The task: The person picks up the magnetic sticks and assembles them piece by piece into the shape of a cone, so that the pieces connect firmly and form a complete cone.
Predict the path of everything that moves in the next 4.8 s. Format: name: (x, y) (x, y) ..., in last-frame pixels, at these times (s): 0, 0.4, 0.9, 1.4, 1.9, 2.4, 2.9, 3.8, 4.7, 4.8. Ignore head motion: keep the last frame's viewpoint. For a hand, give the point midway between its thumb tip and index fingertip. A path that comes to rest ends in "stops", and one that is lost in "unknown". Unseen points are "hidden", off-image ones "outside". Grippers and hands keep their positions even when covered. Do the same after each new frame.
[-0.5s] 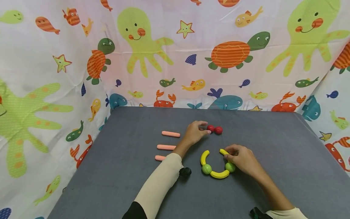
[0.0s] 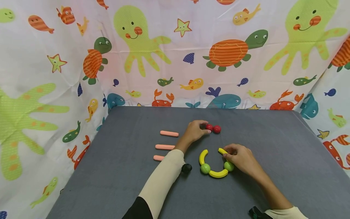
red magnetic ball: (209, 128) (209, 128) (208, 130) (211, 137) (212, 145) (213, 147) stops
yellow curved magnetic stick: (223, 151) (223, 152) (222, 151) (223, 151) (223, 151) (222, 151) (222, 151) (222, 151) (223, 153) (226, 158)
left hand: (210, 126) (210, 126) (209, 129) (214, 136) (215, 144) (215, 146) (214, 146) (209, 148) (207, 149) (205, 148)

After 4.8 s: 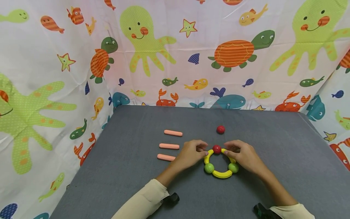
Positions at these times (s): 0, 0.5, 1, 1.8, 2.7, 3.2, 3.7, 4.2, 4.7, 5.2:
red magnetic ball: (217, 149) (216, 149) (216, 149) (216, 149) (224, 151) (229, 152) (230, 157) stops
pink magnetic stick: (167, 158) (167, 158) (167, 158) (169, 159) (176, 151) (178, 142) (186, 139) (200, 137) (210, 139) (210, 140)
green magnetic ball: (209, 168) (209, 168) (209, 168) (209, 168) (205, 156) (207, 151) stops
green magnetic ball: (234, 167) (234, 167) (234, 167) (233, 168) (224, 173) (220, 171) (213, 169) (211, 170) stops
yellow curved magnetic stick: (207, 157) (207, 157) (207, 157) (207, 156) (213, 149) (218, 148) stops
yellow curved magnetic stick: (222, 175) (222, 175) (222, 175) (222, 175) (210, 169) (208, 164) (205, 159) stops
yellow curved magnetic stick: (229, 155) (229, 155) (229, 155) (231, 161) (231, 164) (232, 166) (226, 169) (223, 171) stops
left hand: (209, 148) (192, 150) (179, 152) (173, 154) (177, 150) (180, 142) (188, 140) (203, 141) (211, 142) (211, 143)
right hand: (225, 148) (218, 146) (217, 147) (217, 147) (223, 149) (227, 150) (228, 155) (227, 157) stops

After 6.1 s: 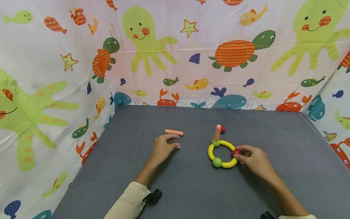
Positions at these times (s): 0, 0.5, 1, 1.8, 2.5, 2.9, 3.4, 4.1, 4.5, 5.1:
red magnetic ball: (236, 154) (240, 155) (237, 159) (226, 163) (220, 165) (219, 165) (219, 165) (219, 165) (220, 165) (216, 167)
pink magnetic stick: (218, 133) (223, 133) (223, 133) (224, 134) (225, 136) (224, 136) (224, 136) (225, 136) (224, 136) (229, 142)
pink magnetic stick: (169, 145) (172, 145) (172, 145) (179, 140) (196, 138) (203, 139) (203, 139) (204, 141) (204, 140) (208, 138)
green magnetic ball: (216, 143) (221, 142) (221, 143) (221, 144) (221, 145) (221, 145) (220, 146) (220, 146) (220, 145) (226, 150)
green magnetic ball: (217, 162) (220, 161) (215, 160) (204, 153) (201, 150) (202, 150) (202, 151) (201, 151) (201, 150) (205, 147)
yellow curved magnetic stick: (227, 144) (232, 145) (232, 147) (228, 151) (226, 153) (226, 153) (226, 153) (226, 157) (226, 157) (226, 163)
yellow curved magnetic stick: (211, 152) (214, 151) (212, 149) (210, 144) (209, 144) (211, 143) (211, 143) (212, 143) (212, 143) (217, 145)
yellow curved magnetic stick: (230, 164) (233, 164) (227, 166) (213, 164) (206, 161) (206, 161) (206, 161) (207, 162) (207, 162) (205, 160)
left hand: (181, 140) (173, 144) (174, 144) (182, 140) (198, 139) (206, 140) (206, 142) (205, 146) stops
right hand: (234, 152) (237, 153) (236, 156) (226, 162) (220, 163) (221, 163) (221, 162) (222, 142) (220, 143) (225, 149)

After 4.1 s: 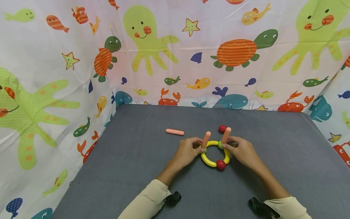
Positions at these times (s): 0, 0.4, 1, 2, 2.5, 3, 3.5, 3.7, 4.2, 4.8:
red magnetic ball: (220, 165) (221, 164) (217, 166) (203, 155) (202, 154) stops
pink magnetic stick: (226, 136) (225, 136) (231, 141) (229, 153) stops
pink magnetic stick: (206, 139) (206, 140) (210, 137) (222, 135) stops
green magnetic ball: (221, 145) (221, 145) (227, 150) (225, 162) stops
green magnetic ball: (202, 150) (202, 149) (206, 147) (218, 143) stops
yellow curved magnetic stick: (227, 156) (228, 157) (227, 162) (213, 165) (211, 163) stops
yellow curved magnetic stick: (213, 143) (213, 143) (218, 144) (224, 149) stops
yellow curved magnetic stick: (208, 161) (208, 161) (206, 159) hidden hidden (208, 143) stops
left hand: (206, 145) (206, 147) (207, 145) (218, 140) (219, 140) (203, 132) (181, 129) (177, 130) (177, 132) (179, 131)
right hand: (224, 141) (222, 142) (226, 149) (225, 161) stops

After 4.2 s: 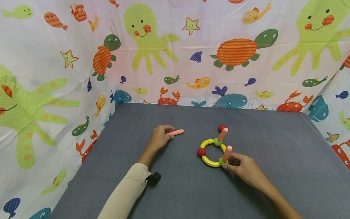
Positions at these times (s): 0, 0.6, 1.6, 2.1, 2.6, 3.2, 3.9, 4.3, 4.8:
pink magnetic stick: (175, 133) (179, 131) (204, 140) (205, 144) stops
left hand: (176, 132) (179, 131) (205, 144) stops
right hand: (223, 162) (223, 162) (223, 161) (223, 161) (228, 161) (232, 137) (224, 127) stops

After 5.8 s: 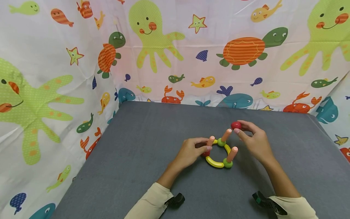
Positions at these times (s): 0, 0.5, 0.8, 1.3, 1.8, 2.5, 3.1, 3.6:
red magnetic ball: (236, 126) (231, 128) (228, 130) (223, 134) (221, 136) (218, 135) (220, 134) (221, 135)
pink magnetic stick: (232, 154) (233, 155) (233, 155) (232, 156) (232, 157) (230, 155) (227, 146) (225, 146)
pink magnetic stick: (226, 136) (225, 136) (224, 137) (220, 141) hidden hidden hidden hidden
green magnetic ball: (221, 142) (221, 143) (220, 143) (219, 145) (219, 146) (218, 143) (212, 138) (213, 138)
yellow curved magnetic stick: (227, 148) (228, 149) (228, 149) (227, 150) (227, 150) (224, 147) (221, 142) (220, 143)
yellow curved magnetic stick: (215, 142) (216, 142) (216, 143) hidden hidden hidden (204, 147) (204, 147)
right hand: (236, 125) (232, 127) (230, 129) (224, 134) (224, 135) (229, 154) (225, 150) (223, 149)

